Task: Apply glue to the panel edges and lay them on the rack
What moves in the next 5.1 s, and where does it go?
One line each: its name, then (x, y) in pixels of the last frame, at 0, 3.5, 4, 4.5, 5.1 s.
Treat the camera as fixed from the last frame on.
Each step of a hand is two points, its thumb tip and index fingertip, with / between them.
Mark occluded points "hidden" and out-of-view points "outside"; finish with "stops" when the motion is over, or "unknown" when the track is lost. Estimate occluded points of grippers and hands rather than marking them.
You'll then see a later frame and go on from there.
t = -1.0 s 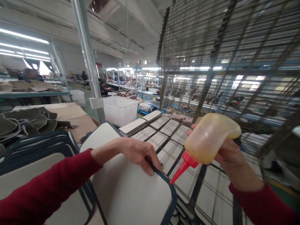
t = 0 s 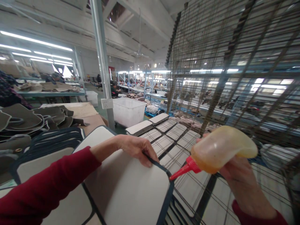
glue squeeze bottle with red nozzle: (220, 150) (206, 155) (189, 149) (184, 151) (176, 155)
cream panel with navy edging: (124, 181) (124, 175) (121, 177) (119, 179) (124, 176)
left hand: (154, 172)/(162, 174) (138, 140)/(141, 137) (132, 139)/(134, 138) (127, 139)/(128, 139) (128, 138)/(131, 137)
right hand: (222, 149)/(216, 134) (203, 158)/(207, 150) (189, 149)/(194, 142) unknown

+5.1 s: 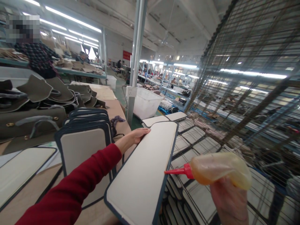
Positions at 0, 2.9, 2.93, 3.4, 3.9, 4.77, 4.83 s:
glue squeeze bottle with red nozzle: (218, 170) hidden hidden (226, 170) (215, 177) (228, 157) (228, 160)
cream panel with navy edging: (144, 169) (155, 136) (156, 137) (157, 138) (157, 140) (157, 156) (157, 156)
left hand: (151, 132)/(154, 132) (138, 120)/(140, 120) (138, 120)/(139, 120) (139, 124)/(141, 121) (140, 120)/(139, 119) (150, 121)/(151, 121) (149, 122)/(150, 121)

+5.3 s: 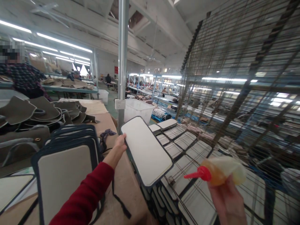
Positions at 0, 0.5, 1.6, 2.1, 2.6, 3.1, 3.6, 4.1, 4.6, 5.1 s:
glue squeeze bottle with red nozzle: (222, 171) (169, 175) (180, 180) (225, 179) (232, 159) (232, 163) (237, 168) (238, 171) (240, 174) (242, 177)
cream panel with navy edging: (146, 150) (159, 149) (169, 153) (150, 158) (146, 163) (144, 161) (143, 161) (142, 161) (143, 162) (146, 165)
left hand: (128, 133)/(128, 131) (142, 148)/(144, 142) (161, 142)/(164, 130) (155, 146)/(162, 139) (153, 151)/(163, 148) (152, 148)/(161, 147) (151, 148)/(160, 147) (150, 148)/(159, 147) (150, 148)/(158, 145) (153, 149)/(159, 145)
right hand: (228, 173)/(221, 164) (178, 177)/(172, 172) (187, 181)/(182, 174) (233, 181)/(228, 171) (237, 162)/(238, 152) (236, 165)/(236, 154) (241, 171)/(241, 155) (241, 173)/(243, 159) (243, 175)/(249, 164) (238, 179)/(255, 173)

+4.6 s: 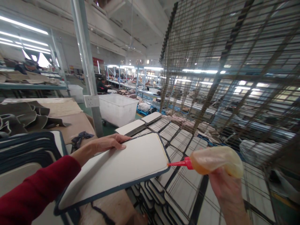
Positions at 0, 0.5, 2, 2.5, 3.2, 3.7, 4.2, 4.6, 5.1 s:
glue squeeze bottle with red nozzle: (214, 161) (215, 163) (192, 164) (191, 167) (190, 173) (185, 183) (189, 177) (242, 162) (237, 160)
cream panel with navy edging: (118, 169) (124, 170) (128, 175) (127, 174) (131, 168) (132, 164) (127, 157) (117, 175) (114, 182)
left hand: (126, 150)/(137, 144) (130, 150)/(138, 143) (130, 151)/(135, 144) (129, 149)/(134, 143) (130, 146)/(132, 140) (130, 143)/(132, 138) (127, 139)/(128, 134) (120, 154)/(126, 142) (118, 163)/(127, 149)
right hand: (217, 162)/(221, 150) (213, 166)/(226, 157) (189, 168)/(198, 159) unknown

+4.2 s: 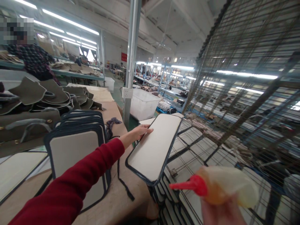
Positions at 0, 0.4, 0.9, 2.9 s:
glue squeeze bottle with red nozzle: (224, 186) outside outside (181, 166)
cream panel with navy edging: (155, 148) (148, 159) (150, 164) (150, 160)
left hand: (158, 131)/(157, 128) (153, 143)/(156, 135) (155, 149)/(159, 141) (150, 149)/(159, 140)
right hand: (228, 189)/(221, 176) outside outside (183, 166)/(193, 162)

